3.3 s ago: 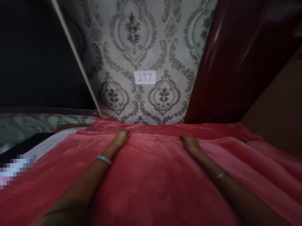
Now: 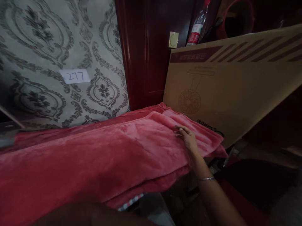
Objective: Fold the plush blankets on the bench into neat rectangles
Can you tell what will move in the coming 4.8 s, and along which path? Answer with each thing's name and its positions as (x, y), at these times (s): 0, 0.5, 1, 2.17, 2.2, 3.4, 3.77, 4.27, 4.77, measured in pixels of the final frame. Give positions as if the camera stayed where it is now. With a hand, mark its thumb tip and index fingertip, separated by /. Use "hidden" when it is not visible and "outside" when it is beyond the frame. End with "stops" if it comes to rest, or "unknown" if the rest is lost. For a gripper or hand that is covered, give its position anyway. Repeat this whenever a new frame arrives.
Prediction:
pink plush blanket: (80, 166) (118, 149) (124, 142) (126, 137) (126, 137) (127, 135) (127, 134) (131, 136) (132, 140)
right hand: (179, 128)/(177, 127) (181, 111)/(178, 109) (173, 113)/(174, 114) (172, 111)/(171, 111) (172, 110)/(172, 110) (188, 109)/(184, 107) (192, 94)/(191, 93) (193, 95)/(191, 92) (173, 101)/(174, 103)

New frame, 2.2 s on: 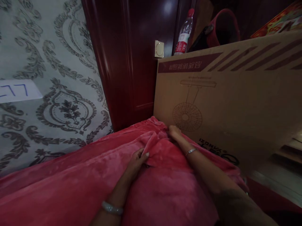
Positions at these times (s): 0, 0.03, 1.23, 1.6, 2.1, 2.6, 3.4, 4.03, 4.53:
pink plush blanket: (104, 188) (104, 189) (96, 212) (101, 194) (111, 196) (116, 188) (118, 185) (119, 181) (116, 183)
left hand: (150, 153)/(152, 153) (150, 153)/(152, 152) (163, 153)/(166, 151) (130, 143)/(132, 136) (122, 143)/(122, 140) (118, 148)/(117, 148) (116, 148)/(116, 149) (120, 148)/(117, 152) (119, 148)/(118, 150)
right hand: (167, 130)/(167, 130) (168, 128)/(167, 128) (197, 136)/(189, 131) (192, 110)/(189, 108) (194, 111)/(190, 107) (167, 117)/(168, 119) (168, 127)/(166, 121) (159, 130)/(155, 130) (158, 127)/(156, 128)

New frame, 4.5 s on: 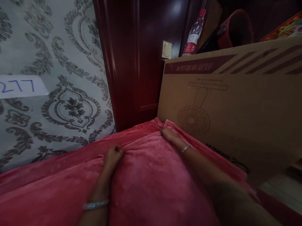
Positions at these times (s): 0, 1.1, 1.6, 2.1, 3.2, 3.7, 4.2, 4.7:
pink plush blanket: (118, 185) (134, 185) (110, 207) outside outside hidden outside outside
left hand: (122, 148)/(121, 151) (145, 156)/(145, 146) (187, 208)/(180, 178) (196, 225)/(183, 187) (126, 168)/(120, 154) (83, 176)/(87, 157) (66, 195)/(73, 172) (67, 190)/(73, 172)
right hand: (162, 129)/(160, 130) (216, 165)/(215, 155) (236, 170)/(236, 173) (234, 175)/(230, 172) outside unknown

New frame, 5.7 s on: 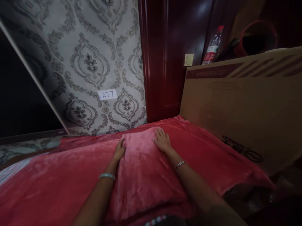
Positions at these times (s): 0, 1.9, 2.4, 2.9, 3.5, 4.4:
pink plush blanket: (97, 176) (113, 177) (115, 179) (117, 182) (115, 178) (115, 175)
left hand: (125, 146)/(125, 138) outside unknown
right hand: (155, 139)/(156, 131) (160, 150)/(155, 142) unknown

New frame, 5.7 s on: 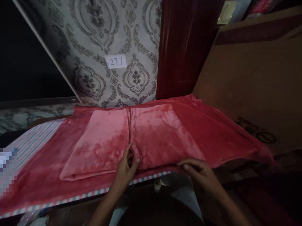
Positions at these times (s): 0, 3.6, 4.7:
pink plush blanket: (132, 138) (142, 140) (131, 142)
left hand: (139, 157)/(132, 145) (171, 104)/(171, 104) (160, 120)/(156, 114)

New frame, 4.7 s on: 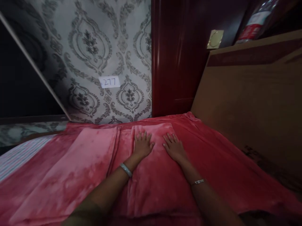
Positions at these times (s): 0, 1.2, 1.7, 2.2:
pink plush blanket: (116, 169) (128, 168) (127, 171) (127, 166)
left hand: (153, 144)/(150, 135) (134, 134)/(136, 130) (135, 132)/(133, 130) (134, 130)/(133, 132)
right hand: (164, 145)/(164, 137) (149, 161)/(148, 149) (132, 199)/(129, 173) (159, 137)/(160, 129)

